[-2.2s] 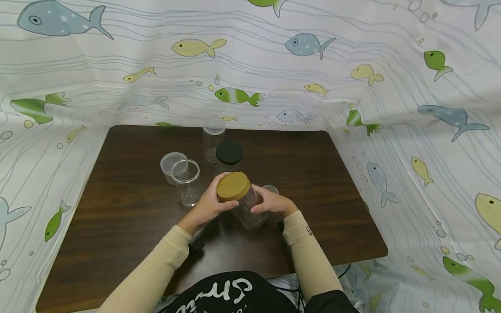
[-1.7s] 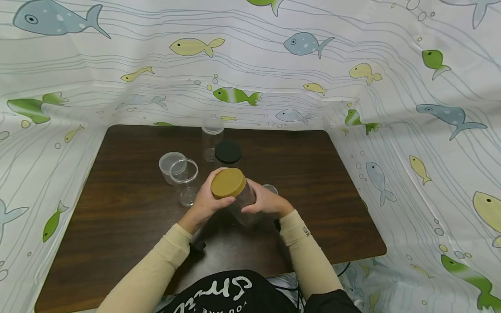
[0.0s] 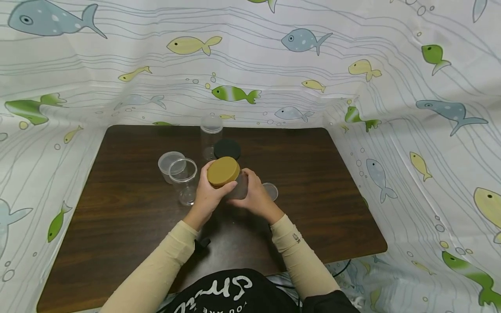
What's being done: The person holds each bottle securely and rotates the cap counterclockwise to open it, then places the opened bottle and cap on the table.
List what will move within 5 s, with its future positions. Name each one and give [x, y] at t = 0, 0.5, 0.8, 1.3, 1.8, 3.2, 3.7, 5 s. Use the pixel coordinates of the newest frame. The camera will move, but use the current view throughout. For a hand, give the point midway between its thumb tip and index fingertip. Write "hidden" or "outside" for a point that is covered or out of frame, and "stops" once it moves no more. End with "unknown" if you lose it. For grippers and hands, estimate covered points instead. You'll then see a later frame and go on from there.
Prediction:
clear plastic jar with yellow lid: [230, 182] [235, 191] [234, 192] [231, 182] [233, 180] [230, 180] [233, 181] [228, 179]

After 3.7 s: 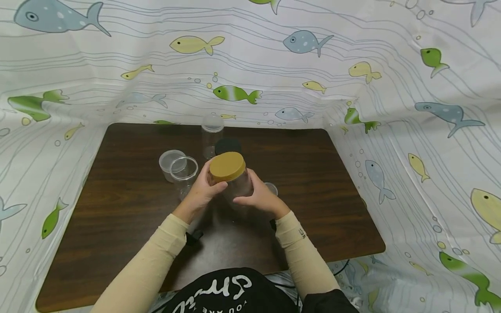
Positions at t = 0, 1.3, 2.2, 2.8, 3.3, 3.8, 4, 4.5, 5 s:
clear plastic jar with yellow lid: [234, 180] [229, 178] [232, 189] [232, 184] [227, 175] [234, 190] [234, 197] [232, 188] [229, 178]
right hand: [231, 184] [228, 185] [230, 188] [228, 186] [227, 181] [232, 189] [232, 196] [227, 190] [228, 186]

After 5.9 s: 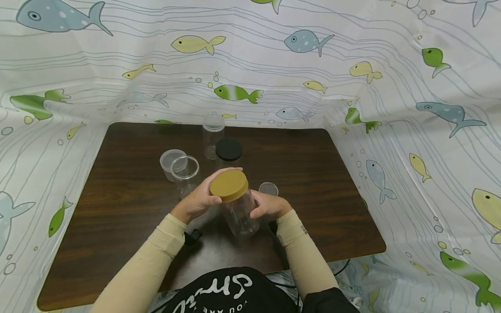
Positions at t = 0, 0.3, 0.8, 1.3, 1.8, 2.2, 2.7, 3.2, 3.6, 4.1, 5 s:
clear plastic jar with yellow lid: [237, 203] [234, 194] [232, 182] [235, 184] [236, 198] [235, 190] [230, 176] [231, 181] [229, 195] [230, 185] [232, 177]
left hand: [225, 183] [224, 177] [221, 171] [216, 166] [222, 181] [225, 176] [220, 167] [216, 164] [217, 178] [220, 171] [219, 164]
right hand: [233, 204] [228, 196] [230, 189] [232, 185] [232, 197] [230, 191] [230, 183] [230, 184] [227, 194] [225, 187] [227, 181]

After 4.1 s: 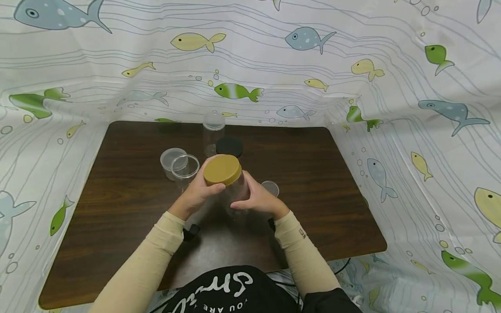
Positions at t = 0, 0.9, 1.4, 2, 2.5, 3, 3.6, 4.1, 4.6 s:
clear plastic jar with yellow lid: [230, 184] [233, 176] [233, 198] [231, 190] [228, 175] [233, 181] [236, 195] [233, 184] [229, 175]
right hand: [226, 187] [228, 180] [230, 198] [226, 190] [226, 183] [229, 183] [233, 196] [229, 185] [228, 182]

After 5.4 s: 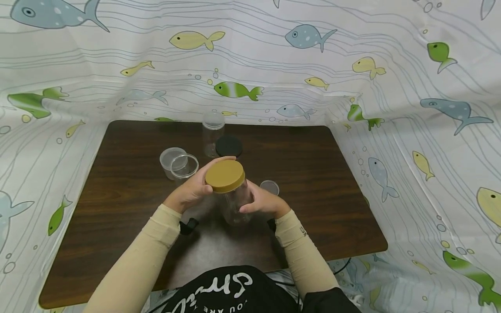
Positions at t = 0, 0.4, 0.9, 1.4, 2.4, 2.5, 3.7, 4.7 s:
clear plastic jar with yellow lid: [232, 192] [233, 186] [232, 176] [234, 192] [232, 179] [232, 179] [232, 192] [232, 183]

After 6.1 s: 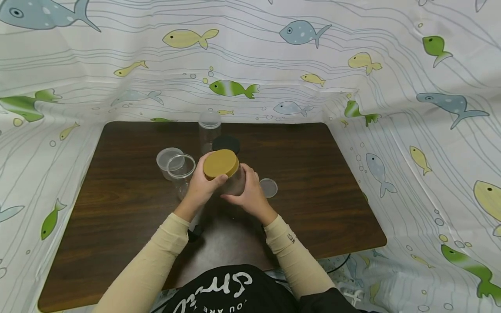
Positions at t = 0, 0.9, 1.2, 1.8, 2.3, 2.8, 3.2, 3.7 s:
clear plastic jar with yellow lid: [226, 175] [228, 196] [227, 201] [226, 178] [225, 174] [229, 200] [228, 198] [225, 177]
left hand: [216, 162] [213, 173] [217, 180] [218, 165] [217, 162] [216, 177] [220, 179] [216, 164]
right hand: [225, 181] [227, 198] [225, 201] [224, 183] [224, 180] [228, 197] [225, 198] [222, 183]

